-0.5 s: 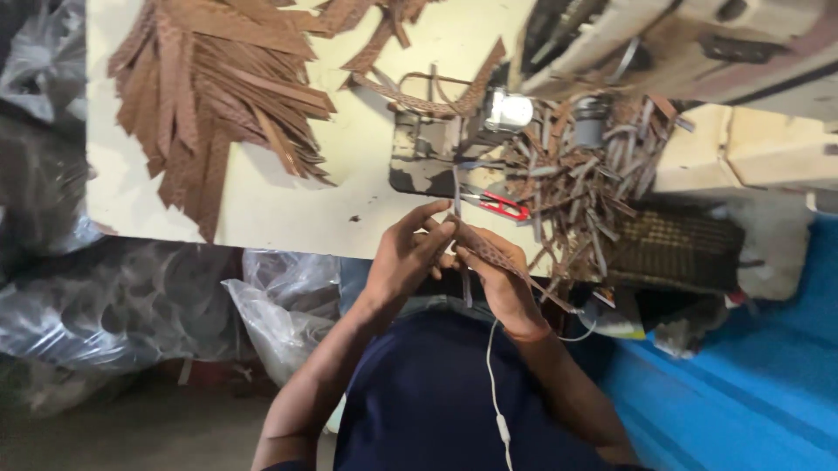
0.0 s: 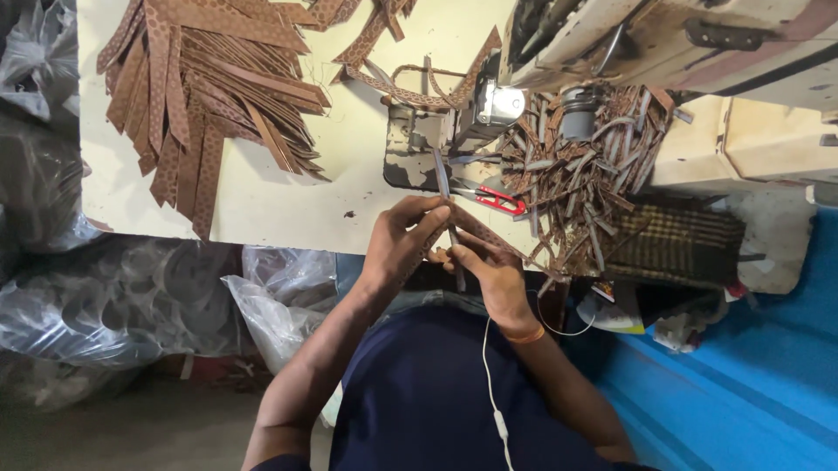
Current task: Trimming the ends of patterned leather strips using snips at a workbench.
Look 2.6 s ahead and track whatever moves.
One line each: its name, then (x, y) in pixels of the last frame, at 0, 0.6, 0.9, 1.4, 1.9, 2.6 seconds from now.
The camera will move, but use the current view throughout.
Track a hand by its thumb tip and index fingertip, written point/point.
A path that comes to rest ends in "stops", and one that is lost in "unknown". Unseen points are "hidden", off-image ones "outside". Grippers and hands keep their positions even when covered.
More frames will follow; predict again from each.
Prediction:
V-shaped patterned brown leather strip: (461, 218) (458, 215) (457, 213) (477, 251) (479, 260) (483, 267)
thin grey leather strip: (450, 220) (452, 218) (447, 216) (474, 212) (471, 220) (472, 223)
left hand: (443, 212)/(448, 205) (444, 209)/(453, 208) (441, 206)/(446, 196) (463, 242)/(471, 234) (463, 254)/(460, 240) (464, 257)/(454, 246)
right hand: (457, 247)/(454, 216) (461, 246)/(455, 228) (457, 257)/(455, 243) (473, 227)/(476, 218) (472, 224)/(480, 210) (475, 212)/(490, 198)

